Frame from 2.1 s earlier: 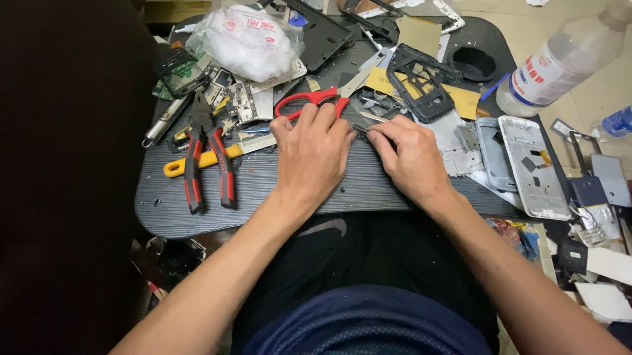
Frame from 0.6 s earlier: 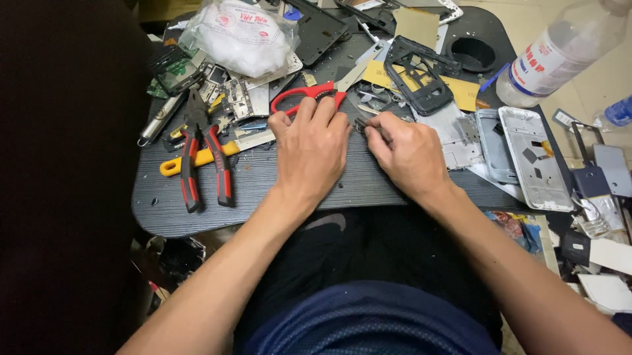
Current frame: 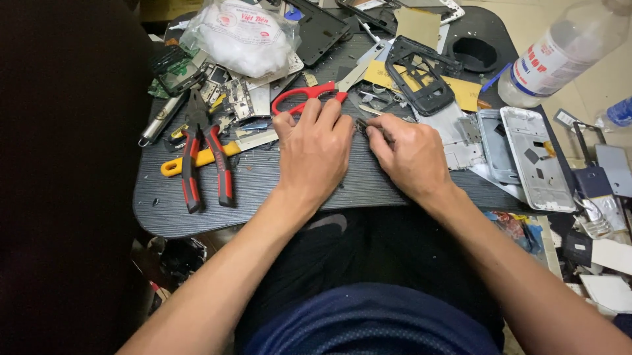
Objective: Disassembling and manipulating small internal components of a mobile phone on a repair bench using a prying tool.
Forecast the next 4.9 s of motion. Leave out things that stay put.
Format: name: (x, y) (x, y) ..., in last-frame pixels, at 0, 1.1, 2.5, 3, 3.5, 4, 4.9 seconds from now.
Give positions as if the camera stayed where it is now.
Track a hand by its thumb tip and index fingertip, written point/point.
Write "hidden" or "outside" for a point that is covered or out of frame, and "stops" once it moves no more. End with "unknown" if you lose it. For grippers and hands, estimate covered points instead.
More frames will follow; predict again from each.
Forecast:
metal tweezers: (354, 125) (368, 127) (361, 139) (358, 137) (354, 134) (338, 128) (335, 112)
small black phone component: (361, 126) (381, 116) (374, 130) (372, 128) (372, 130) (370, 129) (366, 134)
left hand: (348, 124)/(344, 128) (363, 143)/(368, 123) (363, 147)/(369, 143) (360, 145)/(364, 145) (358, 140)/(359, 139) (367, 142)/(356, 132) (343, 122)/(343, 136)
right hand: (370, 126)/(370, 126) (387, 127)/(390, 113) (382, 137)/(374, 119) (384, 134)/(375, 118) (384, 135)/(375, 120) (382, 136)/(374, 120) (377, 139)/(364, 128)

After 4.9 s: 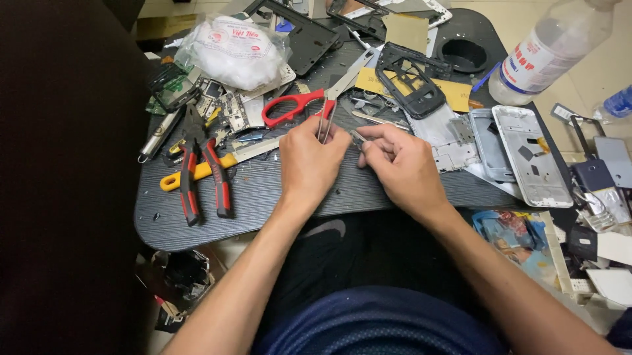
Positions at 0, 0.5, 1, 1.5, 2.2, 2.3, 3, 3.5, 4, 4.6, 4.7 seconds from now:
metal tweezers: (326, 120) (335, 126) (338, 125) (329, 122) (327, 97) (327, 97) (348, 135) (349, 139) stops
small black phone component: (357, 140) (364, 142) (360, 142) (373, 124) (386, 105) (385, 108) (360, 138) (357, 142) stops
left hand: (335, 130)/(335, 143) (358, 139)/(349, 142) (347, 141)/(340, 154) (340, 133)/(334, 149) (354, 116)/(350, 114) (347, 102)/(348, 117) (336, 138)/(342, 133) (344, 139)/(337, 136) (340, 138)/(334, 140) (343, 143)/(334, 145) (344, 145)/(335, 148)
right hand: (369, 145)/(356, 134) (367, 145)/(357, 132) (367, 148)/(355, 134) (386, 132)/(375, 116) (402, 109)/(384, 96) (396, 112)/(384, 99) (367, 142)/(362, 133) (365, 146)/(358, 134) stops

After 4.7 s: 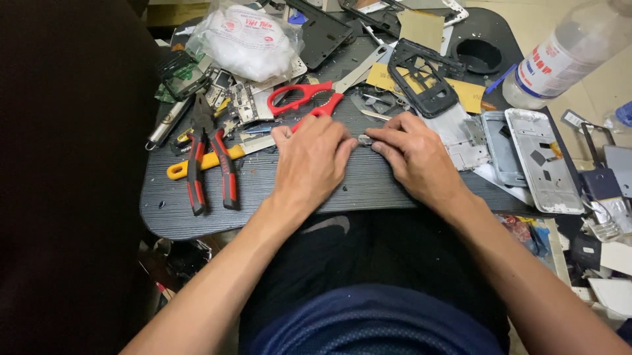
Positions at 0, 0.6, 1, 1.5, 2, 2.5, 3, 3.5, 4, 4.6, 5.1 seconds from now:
left hand: (354, 142)/(346, 144) (355, 138)/(348, 141) (355, 138)/(348, 139) (351, 133)/(345, 133) (354, 139)/(347, 131) (354, 137)/(346, 136) (354, 137)/(343, 139) stops
right hand: (375, 144)/(368, 132) (374, 144)/(367, 131) (374, 143)/(366, 132) (375, 139)/(367, 135) (376, 144)/(378, 137) (375, 145)/(380, 141) (376, 147)/(380, 144) (373, 150)/(377, 149) stops

